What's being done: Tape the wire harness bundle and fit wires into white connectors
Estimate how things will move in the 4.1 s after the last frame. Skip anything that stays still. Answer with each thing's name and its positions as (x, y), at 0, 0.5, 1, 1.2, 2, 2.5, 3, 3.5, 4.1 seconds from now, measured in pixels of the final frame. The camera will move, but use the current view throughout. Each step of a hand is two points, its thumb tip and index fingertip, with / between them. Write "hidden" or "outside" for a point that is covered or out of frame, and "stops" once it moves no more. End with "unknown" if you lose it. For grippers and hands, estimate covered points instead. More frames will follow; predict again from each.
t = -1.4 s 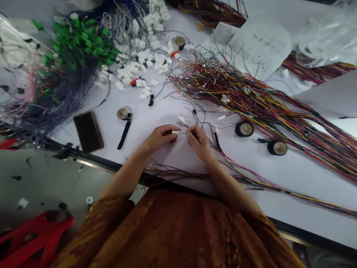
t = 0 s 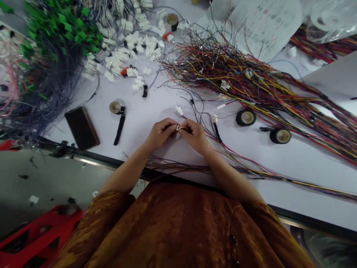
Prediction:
multicolored wire harness: (235, 167) (235, 167) (234, 167) (234, 168) (234, 168) (230, 160) stops
left hand: (178, 126)/(178, 127) (176, 124)/(176, 128) (176, 124)/(175, 126) (175, 123)/(173, 125) (177, 126)/(175, 130) (160, 118)/(159, 120) (109, 27)/(106, 17) (124, 8)/outside (140, 24)/(134, 16)
right hand: (179, 130)/(182, 132) (183, 125)/(185, 130) (182, 124)/(183, 128) (180, 125)/(182, 130) (179, 129)/(181, 134) (178, 135)/(178, 138) (177, 136)/(177, 139) (178, 134)/(177, 137) (176, 134)/(176, 134)

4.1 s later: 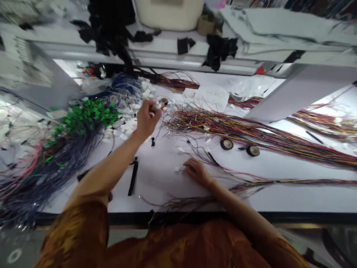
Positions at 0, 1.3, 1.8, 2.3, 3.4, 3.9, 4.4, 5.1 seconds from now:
multicolored wire harness: (229, 179) (220, 184) (238, 184) (250, 201) (251, 189) (239, 183) stops
small white connector: (177, 170) (179, 174) (178, 170) (189, 184) hidden (182, 168) (183, 166) (185, 167)
grey wire with white plug: (156, 106) (226, 133) (214, 175) (217, 206) (274, 167) (264, 155) stops
left hand: (158, 112)/(155, 109) (132, 105)/(130, 100) (181, 165)/(180, 164) (216, 203)/(212, 195) (196, 170)/(194, 167) (186, 172)/(183, 167) (184, 167)/(180, 167) (185, 168)/(181, 168)

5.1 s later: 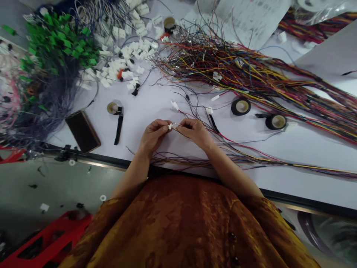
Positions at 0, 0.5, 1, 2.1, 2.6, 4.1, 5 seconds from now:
multicolored wire harness: (233, 153) (233, 153) (233, 156) (236, 155) (237, 154) (236, 156) (238, 159)
right hand: (176, 127)/(180, 132) (179, 125)/(181, 124) (178, 127)/(176, 129) (179, 132)/(180, 135) (177, 131)/(179, 135) (178, 133)/(181, 137) (176, 134)/(176, 136)

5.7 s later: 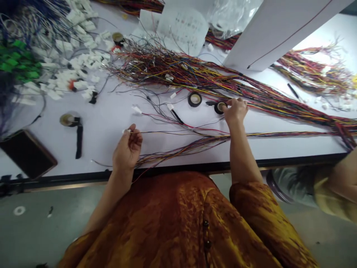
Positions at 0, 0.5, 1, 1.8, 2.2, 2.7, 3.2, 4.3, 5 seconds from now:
multicolored wire harness: (195, 136) (194, 141) (191, 142) (188, 136) (189, 138) (193, 137) (194, 138) (198, 135) (201, 135)
small white connector: (126, 132) (124, 131) (123, 128) (121, 137) (118, 130) (117, 131) (123, 125) (128, 135) (136, 147)
grey wire with white plug: (241, 103) (217, 110) (213, 111) (214, 110) (217, 112) (217, 110) (226, 118) (226, 122) (230, 121)
black tape roll: (220, 108) (152, 120) (147, 124) (145, 116) (132, 124) (142, 120) (153, 119) (157, 120) (164, 122)
left hand: (125, 128)/(133, 127) (125, 127)/(130, 127) (123, 125)/(130, 124) (124, 136)/(130, 134) (120, 125)/(127, 126) (118, 129)/(125, 128) (125, 127)/(131, 123) (140, 126)/(143, 130) (160, 132)/(162, 133)
right hand: (225, 103)/(228, 104) (152, 114)/(151, 112) (147, 120)/(143, 118) (147, 115)/(145, 113) (147, 149)/(142, 149) (153, 135)/(154, 124) (154, 118)/(154, 112) (159, 119)/(161, 114) (168, 123)/(170, 117)

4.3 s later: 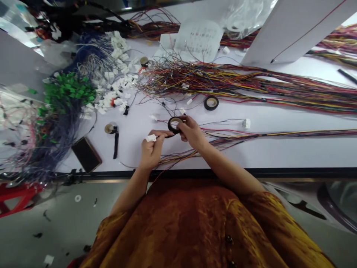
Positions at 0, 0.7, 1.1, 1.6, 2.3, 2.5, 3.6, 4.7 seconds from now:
multicolored wire harness: (215, 138) (219, 138) (218, 138) (217, 139) (223, 139) (220, 139) (215, 141) (211, 135)
small white connector: (151, 138) (157, 149) (139, 120) (140, 122) (139, 132) (142, 143) (140, 124) (136, 126)
grey wire with white plug: (247, 124) (254, 122) (249, 120) (236, 111) (236, 107) (238, 107) (216, 112) (212, 107)
black tape roll: (175, 125) (182, 127) (191, 135) (190, 133) (185, 122) (180, 125) (180, 133) hidden
left hand: (160, 131)/(163, 134) (177, 136)/(179, 137) (166, 122)/(169, 126) (166, 123)/(170, 127) (174, 131)/(174, 131) (175, 135)/(174, 135) (172, 134)/(169, 137) (167, 128)/(166, 133)
right hand: (177, 124)/(179, 120) (185, 127)/(187, 122) (193, 142)/(192, 127) (194, 135)/(193, 124) (188, 128)/(189, 116) (181, 126)/(182, 120) (176, 130)/(176, 130) unknown

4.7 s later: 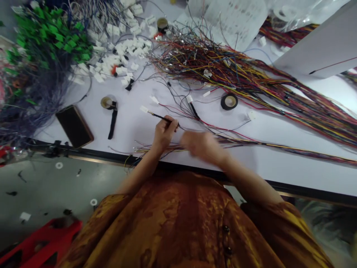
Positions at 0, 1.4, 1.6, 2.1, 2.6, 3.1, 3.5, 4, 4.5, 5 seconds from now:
multicolored wire harness: (226, 140) (217, 135) (216, 135) (214, 136) (213, 137) (211, 138) (210, 139) (210, 139) (212, 138) (208, 140)
small white connector: (144, 109) (148, 114) (148, 116) (146, 112) (139, 110) (134, 108) (130, 114) (130, 113) stops
grey wire with white plug: (252, 115) (238, 114) stops
black tape roll: hidden (227, 115) (227, 115) (227, 115) (227, 115) (227, 115) (227, 115) (227, 115) (227, 115) (183, 111)
left hand: (179, 119)/(176, 125) (157, 110)/(160, 115) (159, 112)/(157, 115) (153, 108)/(153, 110) (149, 106)/(146, 113) (137, 104)/(138, 113) (157, 115)/(157, 116) stops

